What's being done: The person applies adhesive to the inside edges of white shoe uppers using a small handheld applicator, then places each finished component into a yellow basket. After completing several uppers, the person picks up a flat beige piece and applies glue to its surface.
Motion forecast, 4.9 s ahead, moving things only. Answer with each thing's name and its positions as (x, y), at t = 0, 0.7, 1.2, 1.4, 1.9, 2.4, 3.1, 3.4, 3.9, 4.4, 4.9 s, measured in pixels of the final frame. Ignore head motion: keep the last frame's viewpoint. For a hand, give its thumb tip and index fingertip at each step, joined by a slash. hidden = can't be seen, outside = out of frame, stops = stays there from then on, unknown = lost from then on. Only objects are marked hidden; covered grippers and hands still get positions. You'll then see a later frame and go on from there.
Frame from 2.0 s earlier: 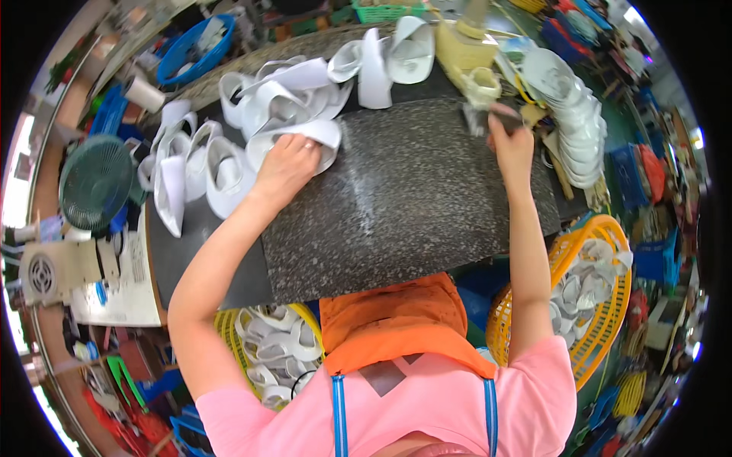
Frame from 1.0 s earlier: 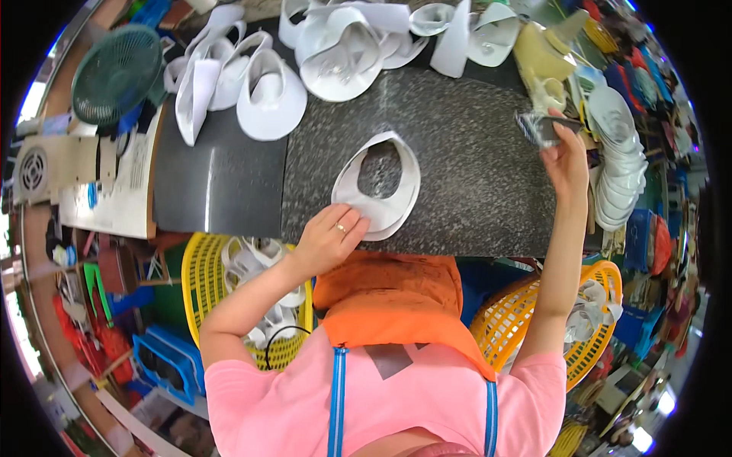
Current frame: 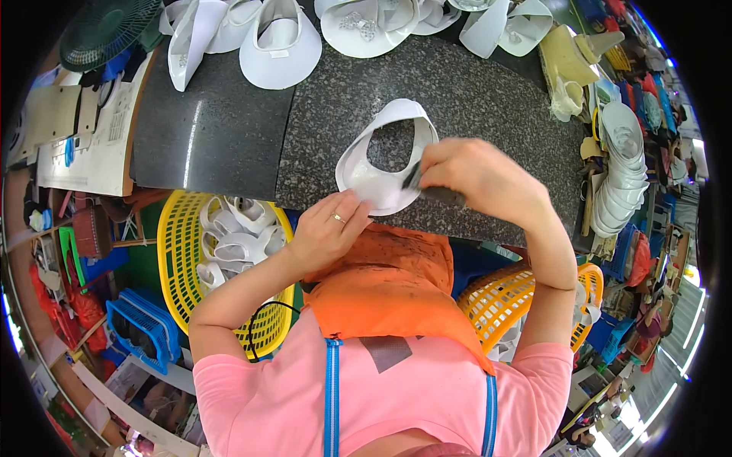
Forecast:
dark flat glue brush: (430, 186) (522, 134) (380, 163) (376, 132) (463, 143) (370, 138) (503, 106) (514, 152) (419, 130) (481, 146) (424, 154)
white shoe upper: (387, 158) (371, 132) (367, 148) (360, 140) (319, 120) (332, 97) (360, 56) (381, 122) (382, 119) (180, 272) (216, 229)
left hand: (362, 221)/(366, 207) (334, 191)/(346, 179) (336, 198)/(346, 191) (334, 188)/(340, 184) (276, 150)/(275, 137) (312, 57)/(316, 48) (341, 48)/(364, 27) (386, 186)/(402, 168) (389, 192)/(397, 175) (160, 293)/(134, 268) (188, 281)/(174, 255)
right hand: (448, 191)/(432, 183) (515, 139)/(522, 113) (391, 168)/(380, 154) (389, 139)/(390, 133) (459, 150)/(456, 133) (375, 144)/(367, 138) (497, 112)/(515, 86) (522, 147)/(523, 123) (422, 138)/(426, 120) (496, 149)/(506, 124) (418, 165)/(427, 121)

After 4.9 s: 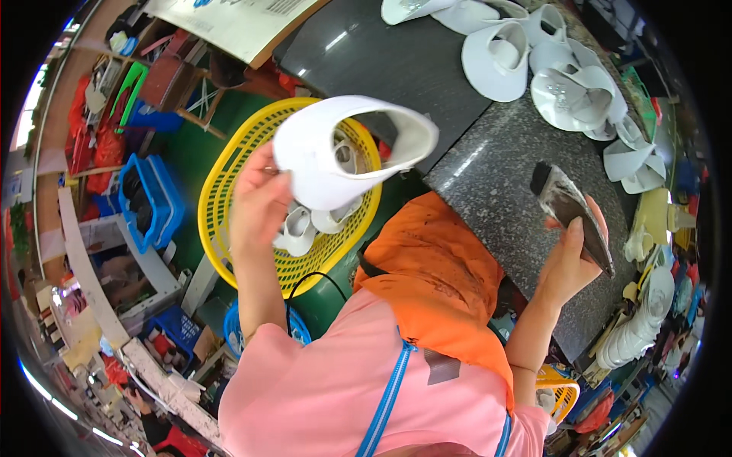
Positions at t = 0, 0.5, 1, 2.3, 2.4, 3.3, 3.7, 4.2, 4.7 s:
dark flat glue brush: (572, 211) (482, 151) (530, 227) (584, 271) (581, 265) (583, 249) (576, 224) (581, 213) (579, 271)
white shoe upper: (349, 149) (428, 167) (367, 157) (370, 163) (370, 163) hidden hidden hidden hidden
white shoe upper: hidden hidden hidden hidden hidden (523, 66) (535, 98) (558, 155) (596, 197)
white shoe upper: (496, 61) (496, 61) (496, 61) (496, 61) (496, 61) (440, 49) (445, 84) (411, 57) (411, 57)
white shoe upper: (414, 8) (414, 8) (414, 8) (414, 8) (414, 8) (424, 12) (430, 15) (420, 15) (420, 15)
left hand: (290, 173)/(288, 141) (400, 194)/(401, 159) (313, 168)/(311, 134) (321, 102)/(312, 97) (441, 110)/(453, 90) (422, 40)/(442, 25) (407, 70)/(439, 54) (501, 120)/(497, 62) (567, 209)/(584, 217)
right hand: (566, 216)/(585, 192) (485, 148)/(489, 132) (526, 226)/(532, 218) (585, 273)/(602, 263) (580, 267)/(594, 255) (596, 249)/(593, 236) (587, 195)/(567, 181) (578, 181)/(575, 196) (592, 242)/(579, 241)

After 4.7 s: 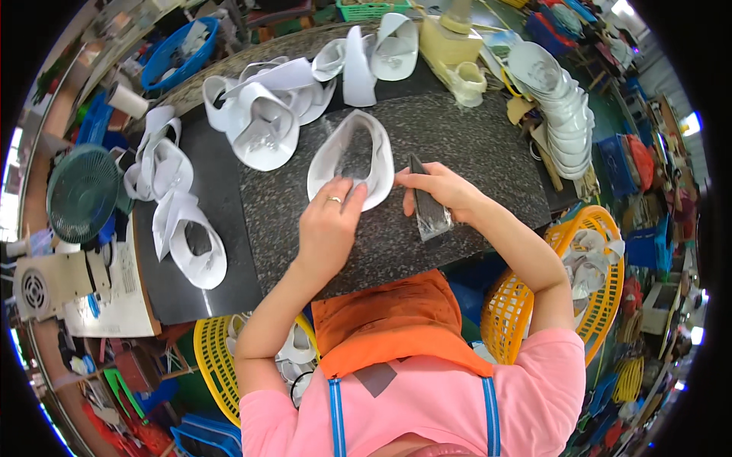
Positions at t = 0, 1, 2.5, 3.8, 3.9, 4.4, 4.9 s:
dark flat glue brush: (428, 203) (430, 126) (489, 120) (379, 147) (381, 143) (381, 158) (357, 158)
white shoe upper: (350, 160) (387, 153) (401, 146) (345, 146) (342, 144) (334, 154) (317, 135)
left hand: (346, 204)/(361, 186) (378, 198)/(383, 182) (402, 189)/(407, 128) (316, 168)/(315, 161) (317, 161)/(316, 153) (309, 164)/(309, 151) (297, 106)/(304, 102)
right hand: (403, 176)/(398, 188) (434, 131)/(426, 121) (488, 122)/(483, 108) (385, 157)/(380, 153) (392, 146)/(385, 137) (389, 158)/(380, 147) (368, 160)/(354, 152)

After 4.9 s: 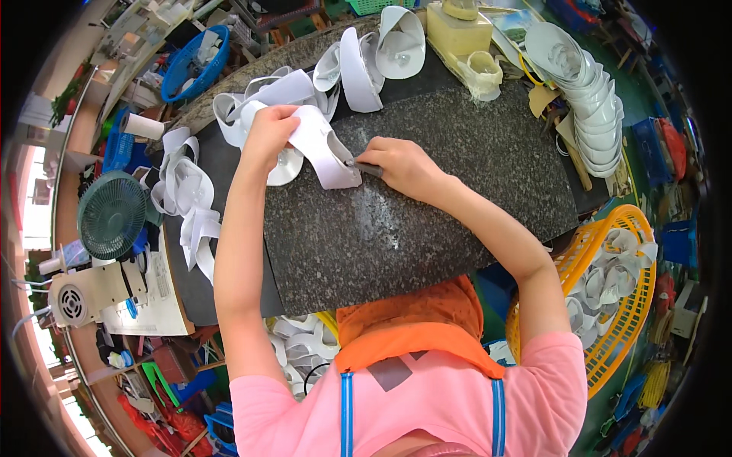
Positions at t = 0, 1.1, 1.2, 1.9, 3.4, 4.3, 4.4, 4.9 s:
dark flat glue brush: (365, 168) (464, 123) (462, 137) (427, 108) (307, 225) (415, 223) (422, 217) (463, 235)
white shoe upper: (324, 147) (351, 173) (354, 179) (329, 174) (290, 233) (200, 366) (211, 395) (255, 337)
left hand: (299, 121)/(308, 114) (370, 220)/(373, 210) (371, 230)/(373, 220) (305, 219)/(301, 211) (295, 262)/(271, 250) (207, 386)/(192, 383) (227, 401)/(208, 397) (261, 353)/(254, 351)
right hand: (376, 170)/(361, 162) (461, 122)/(453, 103) (459, 134)/(452, 115) (413, 116)/(407, 95) (313, 235)/(311, 222) (405, 223)/(390, 218) (412, 216)/(400, 210) (448, 226)/(447, 226)

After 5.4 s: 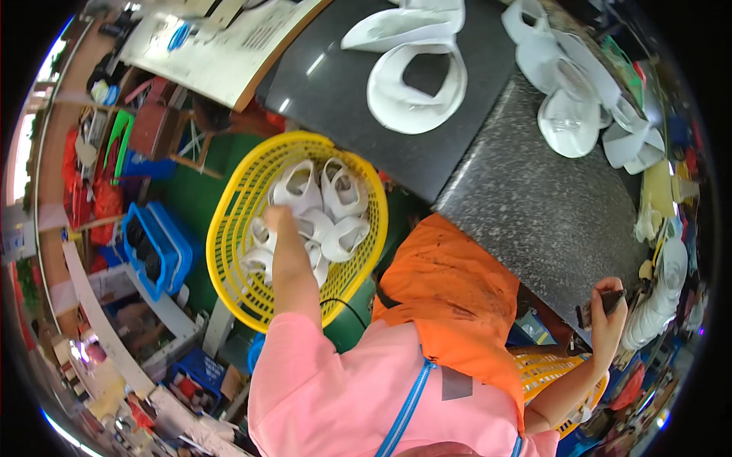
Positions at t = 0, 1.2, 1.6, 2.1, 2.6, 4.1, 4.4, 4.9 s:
dark flat glue brush: (599, 306) (651, 221) (656, 235) (619, 204) (612, 246) (607, 228) (609, 246) (622, 202)
white shoe upper: (416, 87) (418, 76) (593, 201) (579, 211) (576, 194) (598, 193) (600, 191) (602, 197)
left hand: (277, 206)/(269, 207) (375, 74)/(374, 62) (565, 170)/(566, 163) (563, 197)/(560, 192) (556, 179)/(553, 172) (561, 207)/(575, 214) (564, 206)/(576, 208) (568, 212)/(582, 216)
right hand: (596, 293)/(598, 291) (650, 219)/(653, 222) (655, 241)/(662, 233) (619, 209)/(620, 199) (607, 250)/(614, 238) (605, 238)/(614, 221) (608, 258)/(613, 242) (619, 212)/(628, 193)

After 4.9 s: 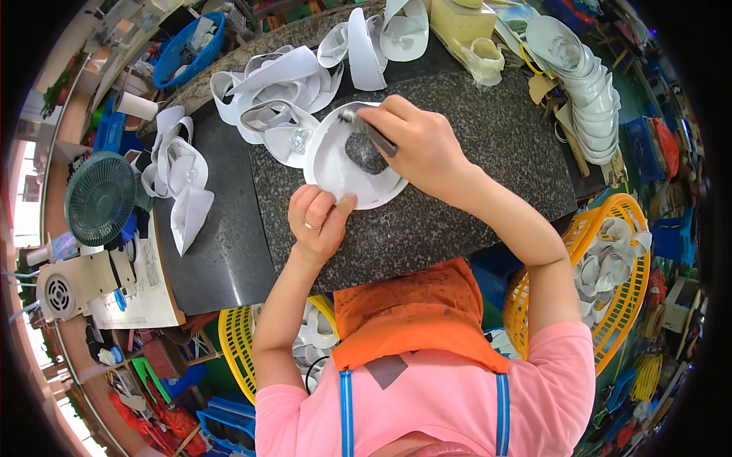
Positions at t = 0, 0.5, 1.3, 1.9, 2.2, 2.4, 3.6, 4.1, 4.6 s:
dark flat glue brush: (371, 131) (417, 142) (441, 107) (377, 138) (403, 110) (409, 111) (382, 121) (407, 141) (451, 150)
white shoe upper: (352, 158) (332, 124) (306, 122) (335, 124) (338, 136) (340, 138) (359, 116) (369, 150) (226, 371)
left hand: (348, 204)/(352, 196) (304, 173)/(301, 170) (277, 174)/(269, 159) (300, 178)/(293, 164) (316, 188)/(309, 176) (310, 191)/(303, 174) (341, 91)/(345, 83) (343, 152)/(350, 133) (214, 380)/(212, 377)
right hand: (383, 139)/(365, 118) (418, 146)/(405, 125) (420, 113)/(415, 99) (389, 131)/(375, 137) (422, 113)/(408, 115) (433, 113)/(419, 116) (395, 127)/(386, 115) (414, 148)/(409, 146) (455, 143)/(442, 133)

